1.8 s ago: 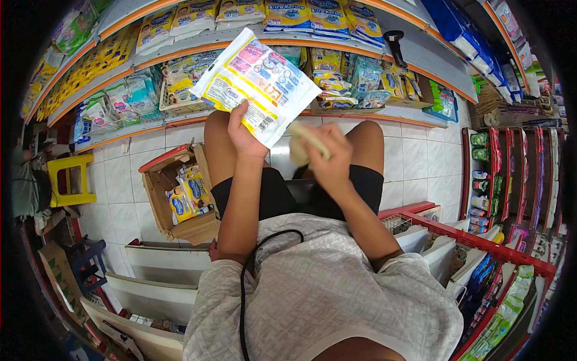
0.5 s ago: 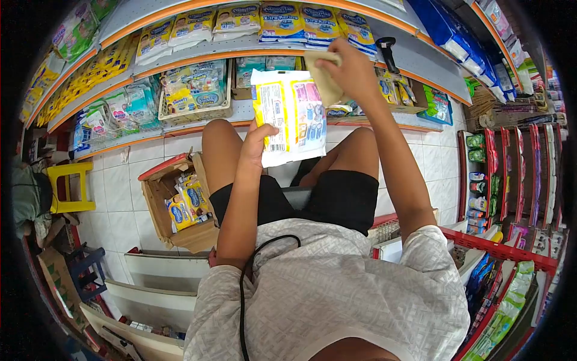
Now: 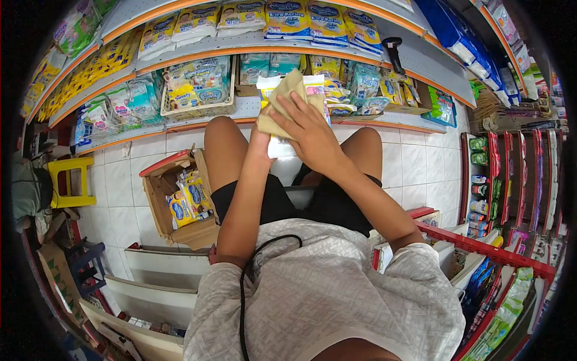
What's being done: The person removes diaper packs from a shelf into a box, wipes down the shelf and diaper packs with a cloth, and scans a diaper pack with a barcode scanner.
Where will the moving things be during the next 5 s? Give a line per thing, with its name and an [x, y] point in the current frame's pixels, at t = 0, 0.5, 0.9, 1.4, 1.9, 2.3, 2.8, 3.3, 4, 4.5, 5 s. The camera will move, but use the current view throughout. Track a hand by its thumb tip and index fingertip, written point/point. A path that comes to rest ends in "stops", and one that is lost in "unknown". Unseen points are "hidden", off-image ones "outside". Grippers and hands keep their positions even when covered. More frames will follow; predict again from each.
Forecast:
yellow and white diaper pack: [294, 114] [278, 110] [288, 121] [297, 125] [303, 120] [299, 119] [317, 98] [280, 95] [285, 99] [292, 113] [295, 111]
beige cloth: [282, 104] [336, 121] [302, 103] [334, 105] [320, 97] [311, 164] [336, 109] [323, 151] [303, 150] [309, 102] [315, 107]
left hand: [268, 105]/[283, 99] [263, 103]/[273, 97] [277, 111]/[284, 104] [286, 114]/[292, 110] [287, 112]/[290, 107] [291, 129]/[288, 109] [308, 108]/[303, 94] [256, 89]/[274, 85] [268, 94]/[272, 87] [287, 118]/[289, 101] [291, 109]/[293, 100]
right hand: [294, 132]/[276, 109] [345, 123]/[339, 109] [314, 128]/[295, 114] [335, 119]/[333, 104] [336, 118]/[315, 108] [334, 116]/[322, 111] [322, 127]/[336, 105] [337, 146]/[333, 133] [318, 158]/[301, 139] [322, 121]/[302, 109] [324, 128]/[310, 103]

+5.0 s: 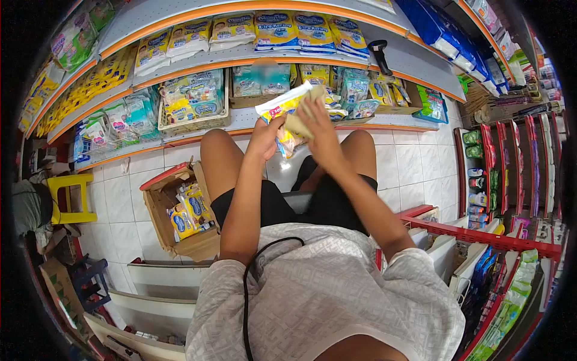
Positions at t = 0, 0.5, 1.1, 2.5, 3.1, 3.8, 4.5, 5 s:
yellow and white diaper pack: [288, 118] [261, 103] [152, 150] [264, 109] [297, 101] [275, 79] [283, 77] [277, 76]
beige cloth: [307, 113] [296, 168] hidden [207, 187] [207, 187] hidden hidden hidden
left hand: [284, 116]/[285, 108] [244, 103]/[244, 96] [141, 165]/[139, 153] [239, 100]/[270, 90] [269, 86]/[280, 82] [257, 76]/[261, 70] [259, 71]/[263, 68] [262, 76]/[261, 70]
right hand: [317, 133]/[302, 109] [308, 169]/[294, 150] [178, 192]/[178, 178] [308, 130]/[305, 129] [322, 136]/[319, 130] [299, 109]/[296, 109] [315, 102]/[313, 101] [373, 55]/[389, 55]

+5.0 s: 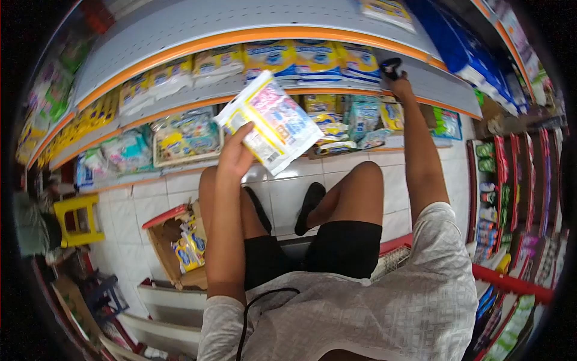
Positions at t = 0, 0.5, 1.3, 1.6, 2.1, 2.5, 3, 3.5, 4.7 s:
yellow and white diaper pack: [270, 123] [257, 121] [261, 128] stops
black barcode scanner: [392, 72] [376, 147] [290, 218] [289, 217] [289, 214] stops
right hand: [385, 76]/[403, 74] [378, 156]/[372, 155] [297, 245]/[299, 224] [296, 244]/[299, 223] [296, 241]/[301, 220] [296, 240]/[301, 219] [297, 239]/[300, 223] [295, 239]/[297, 231] [296, 236]/[296, 228]

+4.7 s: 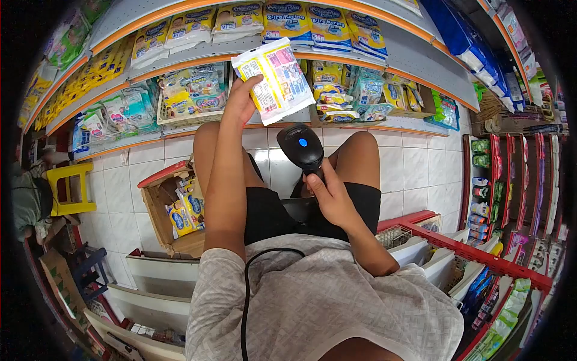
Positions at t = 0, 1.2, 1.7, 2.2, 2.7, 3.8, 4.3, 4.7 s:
yellow and white diaper pack: [273, 80] [263, 54] stops
black barcode scanner: [303, 152] [306, 152] [316, 129] [312, 117] [317, 106] [316, 112] stops
left hand: [261, 77]/[260, 70] [248, 73]/[245, 62] stops
right hand: [309, 176]/[308, 170] [308, 178]/[313, 155] [325, 154]/[331, 129] [332, 142]/[337, 121] [336, 131]/[342, 110] [339, 135]/[339, 111] stops

